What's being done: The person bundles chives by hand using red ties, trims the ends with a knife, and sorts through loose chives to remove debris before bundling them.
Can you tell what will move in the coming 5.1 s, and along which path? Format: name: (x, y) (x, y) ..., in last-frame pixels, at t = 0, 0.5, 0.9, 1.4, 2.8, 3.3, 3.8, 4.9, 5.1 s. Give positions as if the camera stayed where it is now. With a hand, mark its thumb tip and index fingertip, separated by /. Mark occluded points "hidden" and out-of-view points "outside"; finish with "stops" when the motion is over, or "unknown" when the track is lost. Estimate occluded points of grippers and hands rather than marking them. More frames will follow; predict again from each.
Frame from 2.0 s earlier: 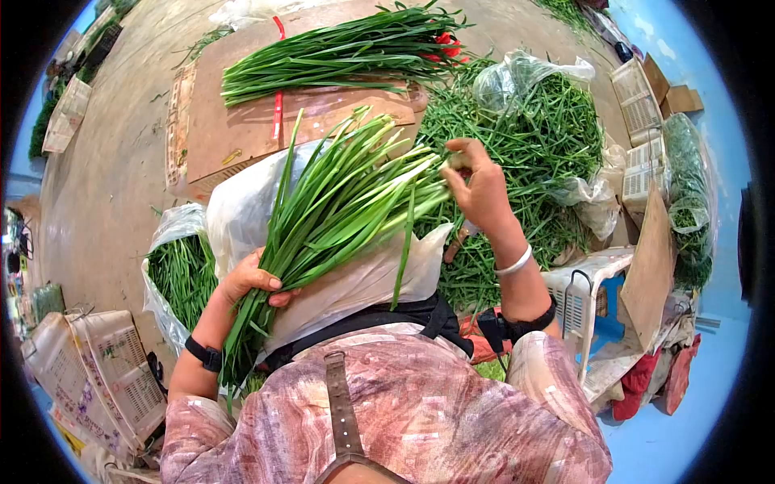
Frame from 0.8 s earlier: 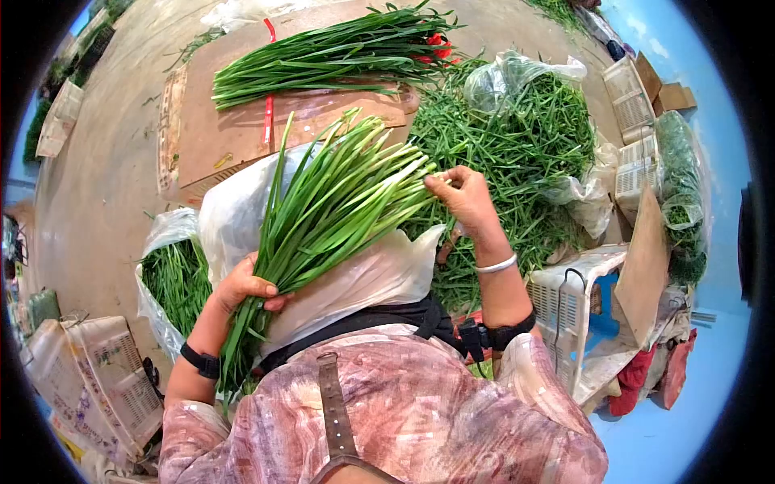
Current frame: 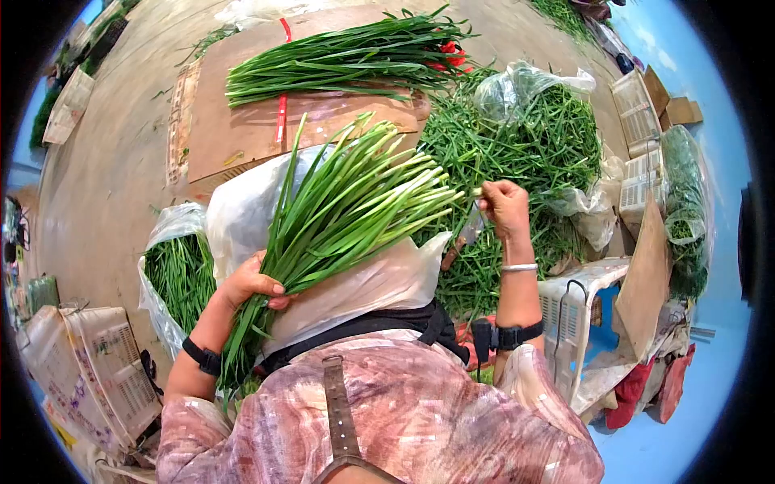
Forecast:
loose bunch of green chives: (327, 227) (328, 226) (327, 234) (327, 230) (328, 253) (305, 265) (284, 243) (282, 255) (274, 266)
left hand: (280, 290)/(299, 264) (281, 294)/(297, 272) (284, 300)/(300, 274) (287, 303)/(303, 275) (293, 312)/(310, 273) (265, 302)/(293, 250) (238, 268)/(264, 236) (238, 271)/(251, 239) (232, 268)/(232, 229)
right hand: (485, 183)/(489, 187) (395, 149)/(383, 145) (493, 138)/(495, 131) (393, 133)/(389, 132) (512, 146)/(524, 144) (395, 154)/(367, 142) (435, 182)/(444, 169) (387, 211)/(370, 182) (408, 240)/(388, 210)

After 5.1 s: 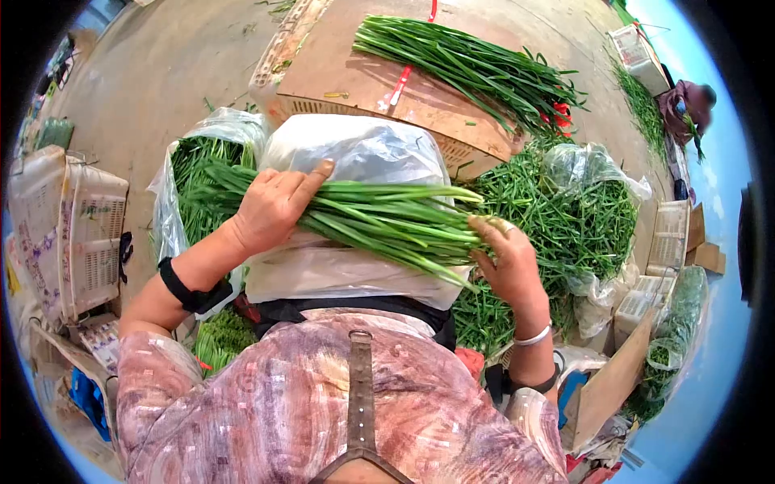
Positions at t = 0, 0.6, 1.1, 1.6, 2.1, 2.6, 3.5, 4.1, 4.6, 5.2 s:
loose bunch of green chives: (349, 214) (337, 206) (336, 206) (274, 103) (596, 98) (496, 103) (465, 98) outside (559, 24) (565, 147)
left hand: (300, 195)/(329, 158) (295, 192)/(326, 148) (285, 197)/(318, 143) (324, 125)/(387, 62) unknown
right hand: (474, 251)/(475, 217) (428, 223)/(431, 215) (554, 244)/(567, 226) (332, 172)/(348, 122) (572, 86)/(560, 64) (506, 71)/(490, 63) (470, 108)/(444, 107) (463, 51)/(475, 19) (497, 47)/(516, 32) (548, 143)/(536, 123)

